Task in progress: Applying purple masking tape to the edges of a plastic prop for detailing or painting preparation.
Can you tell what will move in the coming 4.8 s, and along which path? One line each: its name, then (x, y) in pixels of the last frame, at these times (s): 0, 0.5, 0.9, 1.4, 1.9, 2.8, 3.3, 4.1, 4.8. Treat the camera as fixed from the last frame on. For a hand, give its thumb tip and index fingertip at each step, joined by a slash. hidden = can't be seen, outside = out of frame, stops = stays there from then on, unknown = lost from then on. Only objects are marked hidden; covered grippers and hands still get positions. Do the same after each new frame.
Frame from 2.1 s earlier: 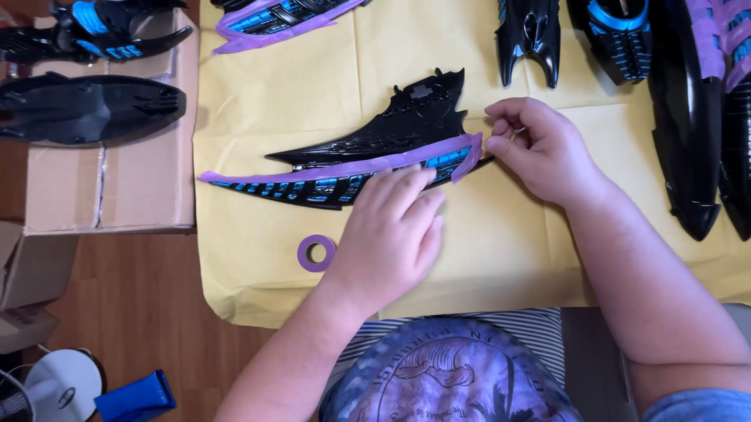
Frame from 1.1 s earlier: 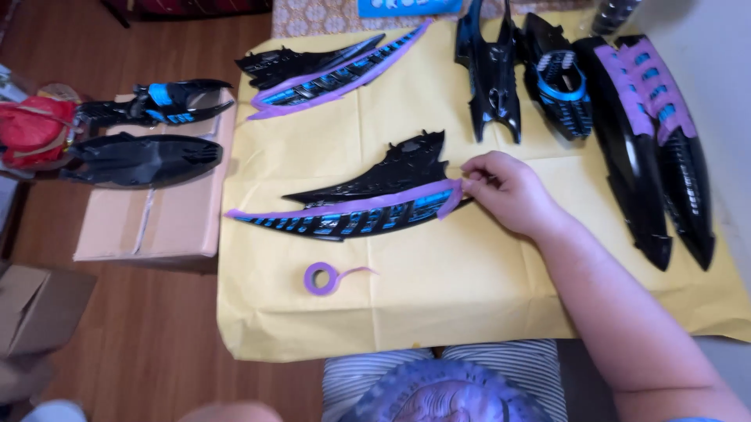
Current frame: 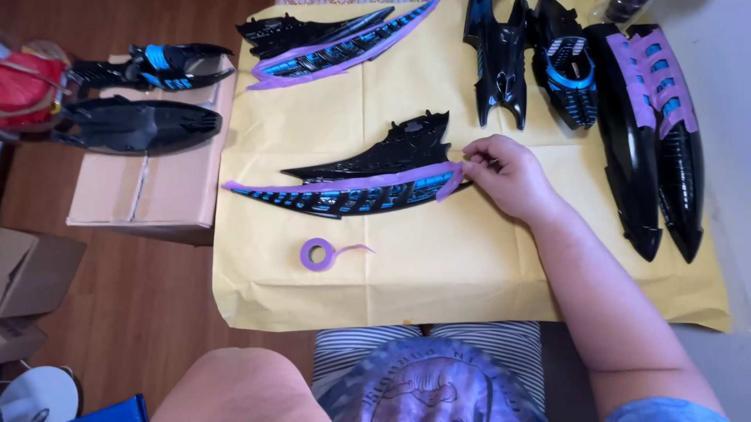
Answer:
black and blue wing-shaped plastic prop: (371, 175) (369, 180) (367, 180) (369, 179) (369, 179) (369, 179) (371, 180) (375, 179) (396, 241)
roll of purple masking tape: (317, 254) (317, 254) (317, 254) (317, 254) (310, 272) (269, 263) stops
short strip of purple tape: (356, 246) (356, 246) (356, 246) (356, 246) (371, 259) (403, 286) (529, 192) (474, 213) (494, 206)
right hand: (464, 166)/(467, 153) (461, 172)/(462, 160) (463, 168)/(458, 160) (446, 211)/(437, 208) (328, 268)/(331, 273) (420, 293)/(402, 286) (513, 229)/(548, 176) (468, 248)/(480, 200) (472, 242)/(506, 194)

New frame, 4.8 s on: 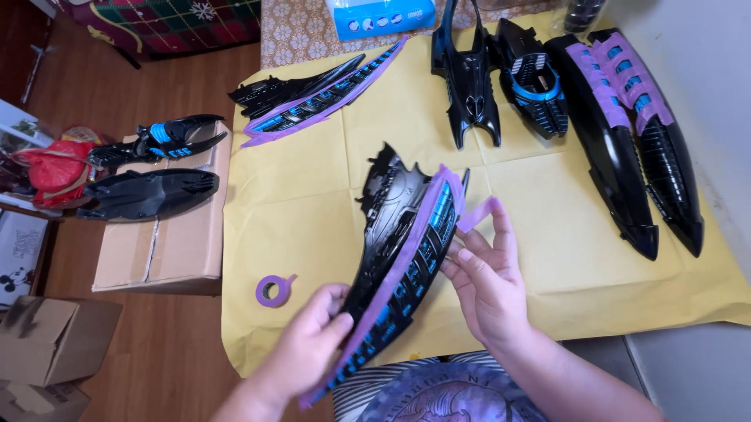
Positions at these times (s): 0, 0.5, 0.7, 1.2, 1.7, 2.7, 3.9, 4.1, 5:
black and blue wing-shaped plastic prop: (393, 260) (407, 250) (404, 245) (385, 240) (393, 242) (410, 209) (406, 231) stops
short strip of purple tape: (476, 216) (499, 181) (516, 182) (501, 212) (491, 218) (489, 268) (393, 220) (435, 257) (459, 270)
left hand: (353, 317)/(361, 294) (419, 301)/(406, 258) (410, 303)/(403, 250) (386, 270)/(372, 232) (393, 267)/(385, 209) (485, 296)/(471, 253) (377, 223)/(373, 231) (419, 258)/(412, 265) (444, 277)/(439, 285)
right hand: (462, 253)/(492, 202) (480, 219)/(518, 164) (515, 203)/(513, 187) (504, 202)/(503, 189) (499, 216)/(497, 193) (504, 269)/(513, 266) (489, 204)/(486, 187) (511, 222)/(509, 212) (471, 261)/(475, 268)

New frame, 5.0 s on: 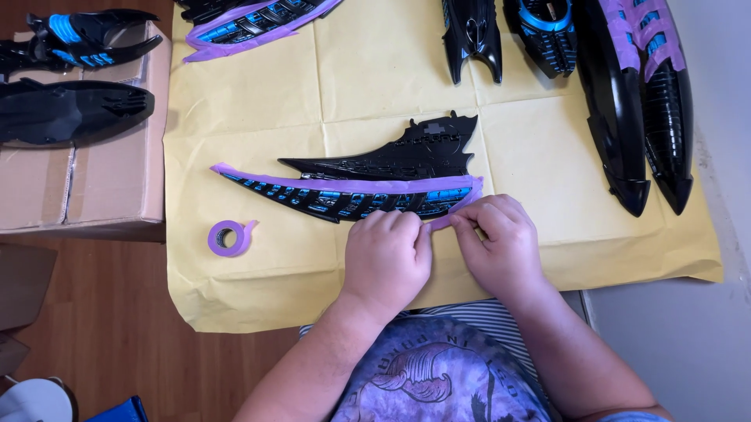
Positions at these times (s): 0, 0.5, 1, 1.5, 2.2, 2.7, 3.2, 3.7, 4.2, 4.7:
left hand: (425, 229)/(417, 238) (428, 225)/(421, 227) (434, 223)/(423, 227) (433, 222)/(425, 225) (431, 221)/(424, 224) (431, 219)/(421, 224) (430, 216)/(419, 220) (430, 215)/(418, 219) (417, 220)/(402, 226) (427, 217)/(409, 176)
right hand: (455, 213)/(458, 220) (457, 208)/(462, 213) (457, 204)/(470, 212) (459, 204)/(472, 214) (456, 206)/(475, 205) (457, 209)/(472, 197) (457, 209)/(472, 195) (446, 210)/(469, 189) (467, 203)/(472, 184) (442, 213)/(468, 181)

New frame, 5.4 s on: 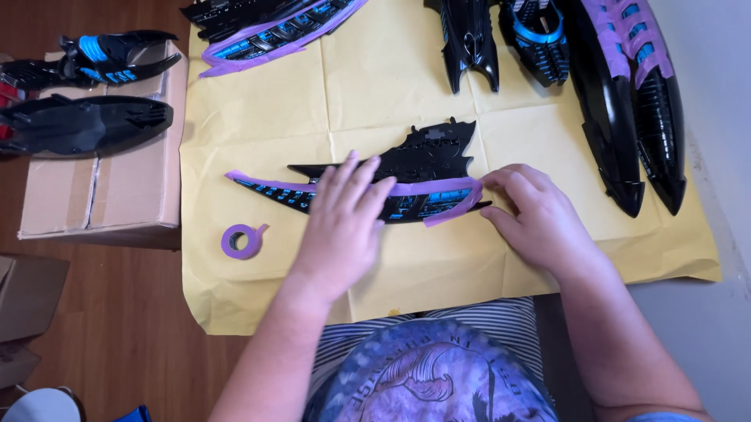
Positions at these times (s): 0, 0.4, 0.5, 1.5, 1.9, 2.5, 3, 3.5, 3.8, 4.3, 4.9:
roll of purple masking tape: (241, 241) (241, 241) (241, 241) (241, 241) (241, 241) (238, 243) (362, 302) (354, 273) (379, 287) (301, 259) (264, 241)
left hand: (380, 223)/(393, 180) (354, 229)/(330, 182) (354, 229)/(330, 182) (351, 222)/(327, 180) (353, 236)/(328, 183) (252, 256)/(237, 256) (376, 312)/(358, 314) (373, 280)/(344, 289) (394, 299)/(371, 296) (313, 258)/(297, 272) (432, 285)/(413, 275)
right hand: (484, 213)/(486, 181) (493, 207)/(494, 192) (494, 206)/(494, 192) (440, 216)/(435, 203) (490, 212)/(511, 174) (456, 261)/(456, 248) (390, 303)/(391, 301) (436, 258)/(438, 266) (397, 297)/(399, 284) (391, 355)/(400, 355) (441, 277)/(421, 268)

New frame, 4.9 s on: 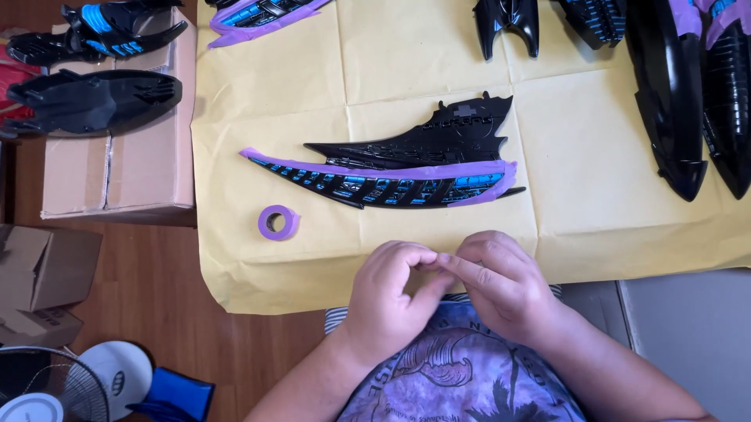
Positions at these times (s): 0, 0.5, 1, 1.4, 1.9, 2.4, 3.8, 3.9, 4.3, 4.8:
short strip of purple tape: hidden hidden (445, 202) (456, 202) (445, 191) (438, 172) (433, 160) stops
left hand: (453, 274)/(433, 262) (443, 258)/(432, 266) (427, 228)/(418, 235) (434, 229)/(424, 237) (424, 210)/(418, 217) (429, 199)/(418, 212) stops
right hand: (464, 266)/(442, 255) (454, 254)/(451, 248) (466, 219)/(467, 218) (452, 251)/(468, 218) (456, 209)/(469, 195) (462, 202)/(470, 194) (463, 197)/(468, 190) (462, 196)/(469, 189) (461, 196)/(468, 192) (477, 189)/(485, 184)

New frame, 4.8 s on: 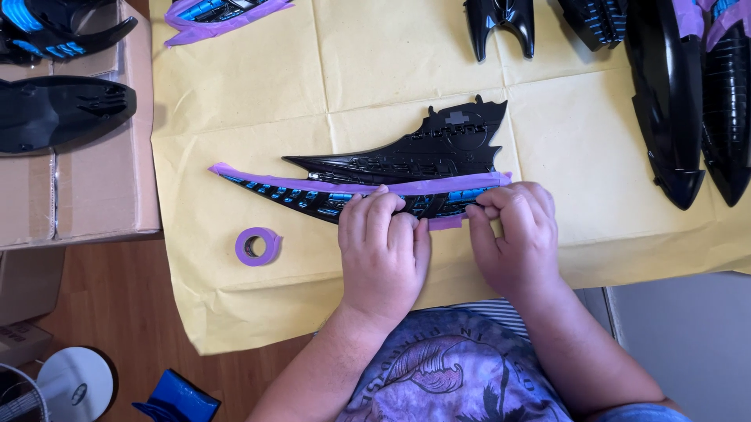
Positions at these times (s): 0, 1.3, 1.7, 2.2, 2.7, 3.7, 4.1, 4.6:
black and blue wing-shaped plastic prop: (397, 178) (395, 183) (393, 186) (395, 186) (398, 189) (427, 172) (452, 186) (446, 179)
short strip of purple tape: (444, 223) (410, 252) (412, 265) (503, 305) (503, 305) (503, 305) (569, 304) (541, 266)
left hand: (420, 218)/(412, 229) (381, 223)/(395, 218) (378, 226)/(396, 216) (325, 229)/(314, 174) (315, 235)/(309, 178) (338, 250)/(320, 187) (358, 273)/(341, 206) (363, 276)/(342, 207)
right hand: (474, 204)/(482, 200) (421, 214)/(439, 176) (420, 222)/(437, 183) (497, 204)/(513, 159) (493, 210)/(503, 166) (458, 237)/(467, 209) (547, 206)/(500, 210) (491, 204)/(469, 223)

